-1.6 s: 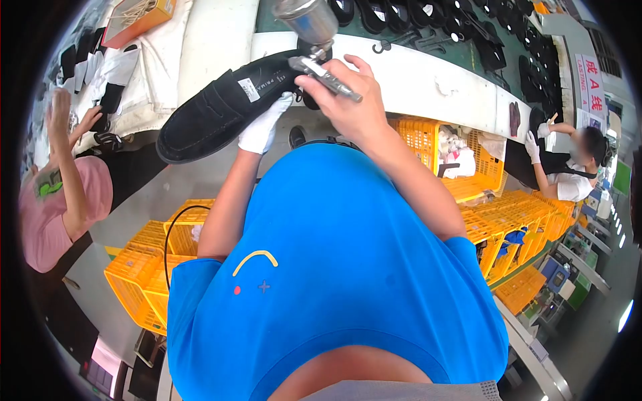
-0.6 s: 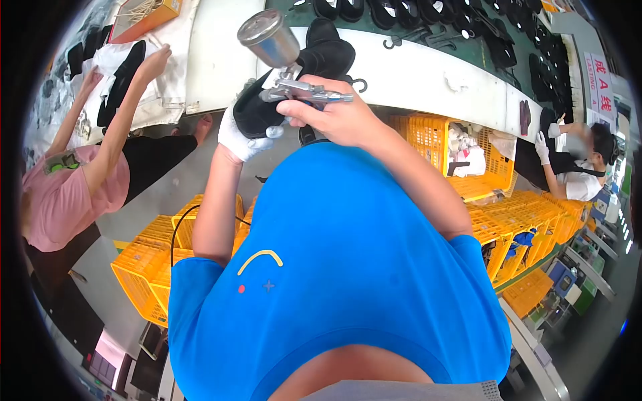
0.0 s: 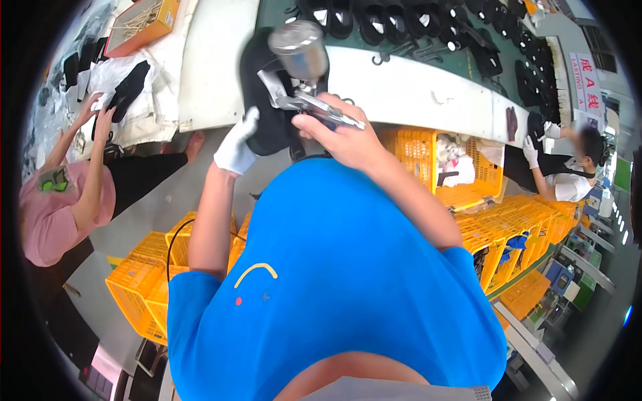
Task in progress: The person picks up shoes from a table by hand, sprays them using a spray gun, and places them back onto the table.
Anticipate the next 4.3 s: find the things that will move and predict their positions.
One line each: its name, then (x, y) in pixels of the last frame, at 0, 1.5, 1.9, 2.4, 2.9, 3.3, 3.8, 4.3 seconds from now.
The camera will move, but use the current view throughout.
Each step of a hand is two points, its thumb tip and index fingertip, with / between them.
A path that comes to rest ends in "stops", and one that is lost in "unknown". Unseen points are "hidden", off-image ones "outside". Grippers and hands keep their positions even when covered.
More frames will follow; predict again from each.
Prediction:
metal spray gun: (303, 92) (387, 97) (411, 90) (423, 82) (404, 82) (343, 63) (319, 71) (304, 88)
black loafer with white label: (269, 92) (246, 65) stops
black loafer: (317, 82) (317, 82) (317, 82) (314, 75) (311, 88) (305, 84) (290, 99) (292, 103)
black plastic shoe hanger: hidden (301, 99) (266, 70) (277, 71) stops
left hand: (250, 113)/(266, 108) (274, 109)/(281, 83) (264, 85)/(252, 78) (309, 101)/(304, 103) (291, 103)/(316, 102) (273, 91)/(312, 90) (262, 101)/(300, 98) (265, 104)/(293, 100)
right hand: (297, 124)/(304, 120) (375, 112)/(371, 115) (402, 104)/(397, 106) (418, 95)/(414, 100) (398, 97)/(397, 106) (335, 88)/(347, 84) (307, 94)/(323, 87) (297, 114)/(314, 105)

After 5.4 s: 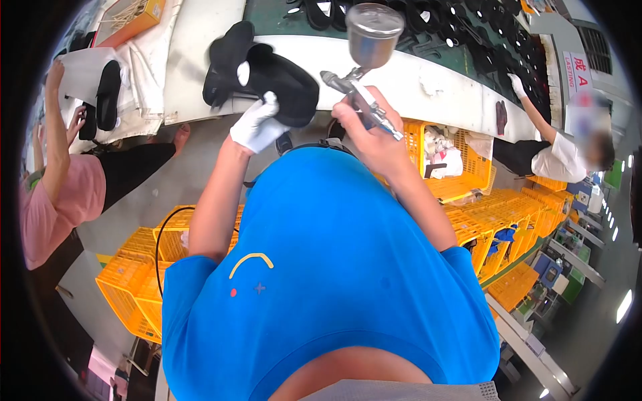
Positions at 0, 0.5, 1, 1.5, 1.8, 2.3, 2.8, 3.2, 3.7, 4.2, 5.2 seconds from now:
metal spray gun: (358, 78) (348, 58) (297, 61) (354, 68) (303, 73) (303, 83) (350, 77) (374, 81) (389, 92) (419, 81) (438, 51)
black loafer with white label: (225, 62) (225, 62) (225, 62) (225, 62) (225, 62) (225, 62) (225, 62) (225, 62) (225, 62) (233, 47) outside
black loafer: (269, 80) (247, 87) (238, 90) (270, 59) (301, 73) (295, 77) (231, 93) (295, 66) (262, 61) (262, 57) outside
black plastic shoe hanger: (263, 61) (263, 61) (263, 61) (263, 61) (263, 61) (263, 61) (263, 61) (263, 61) (263, 61) (246, 116) (289, 29)
left hand: (274, 96)/(293, 81) (308, 87)/(300, 70) (299, 85)/(294, 66) (243, 63)/(282, 65) (252, 79)/(284, 77) (263, 92)/(288, 82) (296, 99)/(277, 73) (275, 73)/(290, 73) (229, 84)/(248, 87) (244, 75)/(231, 66) outside
right hand: (335, 114)/(343, 106) (330, 82)/(346, 77) (285, 89)/(304, 81) (340, 92)/(337, 91) (292, 102)/(297, 105) (294, 112)/(298, 113) (338, 94)/(344, 100) (359, 96)/(358, 103) (380, 106)/(376, 112) (413, 92)/(408, 100) (431, 54)/(424, 61)

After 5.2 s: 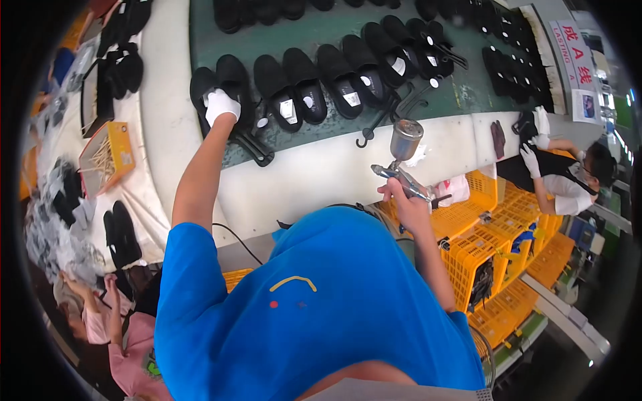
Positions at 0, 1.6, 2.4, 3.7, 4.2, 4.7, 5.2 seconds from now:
metal spray gun: (398, 166) (432, 255) (441, 265) (427, 264) (417, 256) (347, 260) (322, 260)
black loafer with white label: (205, 96) (230, 101) (230, 101) (230, 101) (230, 101) (230, 101) hidden
black loafer: (235, 88) (256, 85) (256, 85) (256, 85) (256, 85) (256, 85) hidden
black loafer with white label: (113, 239) (113, 239) (113, 239) (113, 239) (113, 239) (205, 185) (219, 193)
left hand: (229, 98)/(221, 94) (280, 230)/(269, 207) (385, 211)/(364, 188) (358, 230)/(352, 209) (299, 225)/(283, 215) (203, 226)/(194, 221) (206, 231)/(218, 225)
right hand: (390, 178)/(385, 183) (423, 272)/(421, 263) (431, 279)/(428, 274) (416, 278)/(415, 275) (407, 268)/(402, 270) (343, 273)/(342, 273) (318, 274)/(318, 269)

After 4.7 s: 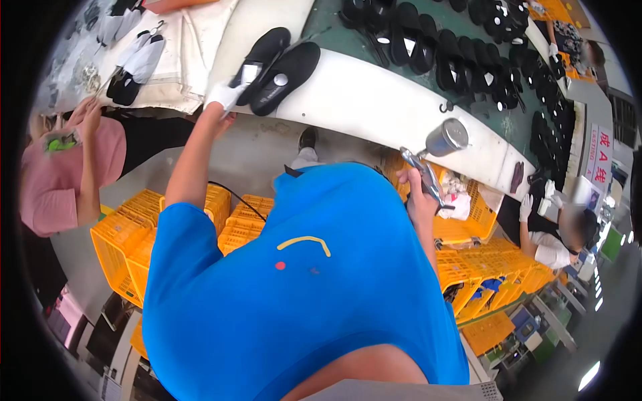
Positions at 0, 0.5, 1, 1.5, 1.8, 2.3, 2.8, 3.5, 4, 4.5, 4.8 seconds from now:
metal spray gun: (424, 156) (405, 142) (401, 142) (342, 72) (341, 67) (324, 78) (310, 90) (384, 101) (372, 96) (330, 93) (368, 97)
black loafer with white label: (258, 65) (272, 74) (269, 73) (294, 83) (298, 84) (304, 82) (306, 81) (285, 78) (272, 96) stops
left hand: (248, 83)/(237, 79) (255, 83)/(266, 89) (248, 78)/(274, 78) (269, 77)/(304, 83) (274, 79)/(308, 85) (273, 78)/(303, 85) (272, 78)/(297, 80) (292, 99)/(306, 87) (323, 118)/(318, 93) stops
right hand: (413, 169)/(407, 173) (392, 155)/(388, 154) (387, 158)/(385, 154) (325, 95)/(335, 92) (321, 88)/(335, 79) (310, 99)/(327, 97) (299, 117)/(315, 110) (359, 124)/(370, 122) (353, 115)/(371, 120) (316, 117)/(338, 117) (347, 119)/(365, 121)

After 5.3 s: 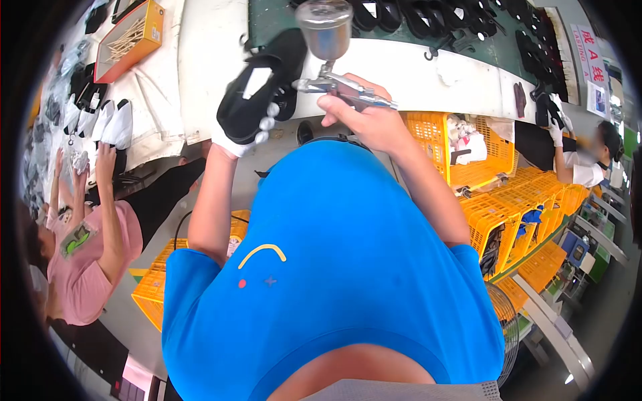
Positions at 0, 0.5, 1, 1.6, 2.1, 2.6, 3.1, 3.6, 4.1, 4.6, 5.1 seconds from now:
metal spray gun: (328, 74) (274, 88) (346, 72) (346, 73) (365, 84) (367, 80) (368, 84) (364, 90) (306, 62) (287, 71) (274, 83)
black loafer with white label: (261, 86) (285, 88) (238, 73) (225, 67) (220, 72) stops
black loafer with round sticker: (286, 100) (286, 100) (286, 100) (286, 100) (286, 100) (286, 100) (284, 76) (282, 89) (274, 91) stops
black plastic shoe hanger: (249, 48) (249, 48) (249, 48) (249, 48) (249, 48) (287, 78) (254, 77) stops
left hand: (260, 86)/(272, 85) (286, 119)/(292, 103) (272, 96)/(273, 87) (226, 90)/(239, 82) (197, 86)/(187, 86) (257, 110)/(267, 122) (277, 100)/(269, 112) (264, 114)/(282, 109) (248, 104)/(282, 92) (245, 110)/(276, 98) (247, 108)/(267, 96)
right hand: (321, 103)/(326, 103) (273, 118)/(279, 116) (331, 99)/(339, 100) (331, 95)/(342, 95) (356, 101)/(361, 111) (359, 96)/(364, 108) (360, 101)/(363, 111) (357, 108)/(358, 115) (295, 89)/(311, 81) (278, 95)/(296, 87) (269, 109)/(286, 100)

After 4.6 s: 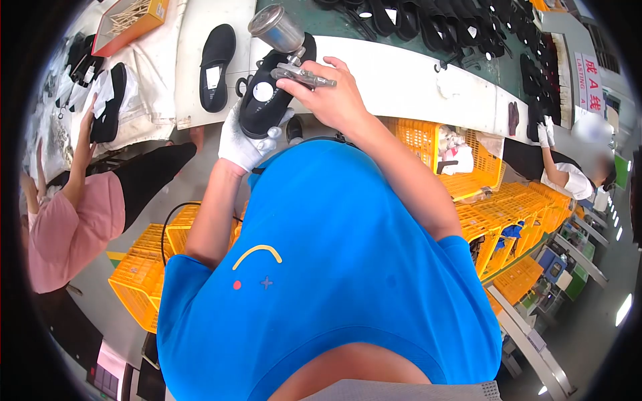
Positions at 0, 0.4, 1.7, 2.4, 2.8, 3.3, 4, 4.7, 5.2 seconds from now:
metal spray gun: (294, 64) (279, 74) (343, 55) (334, 57) (387, 65) (303, 81) (359, 74) (362, 72) (361, 81)
black loafer with round sticker: (272, 86) (271, 81) (255, 83) (254, 87) (315, 55) (347, 77) (250, 76) (279, 52) (251, 62)
left hand: (244, 98)/(277, 90) (246, 97)/(268, 87) (312, 85)/(309, 71) (311, 88)/(306, 73) (293, 88)/(298, 84) (298, 114)/(301, 86) (286, 102)/(284, 87) (272, 79)/(277, 72) (228, 94)/(241, 98)
right hand: (281, 88)/(299, 81) (271, 100)/(288, 94) (322, 81)/(343, 80) (316, 81)/(335, 82) (365, 82)/(373, 89) (297, 111)/(304, 112) (341, 96)/(344, 98) (346, 90)/(348, 100) (351, 97)/(351, 107)

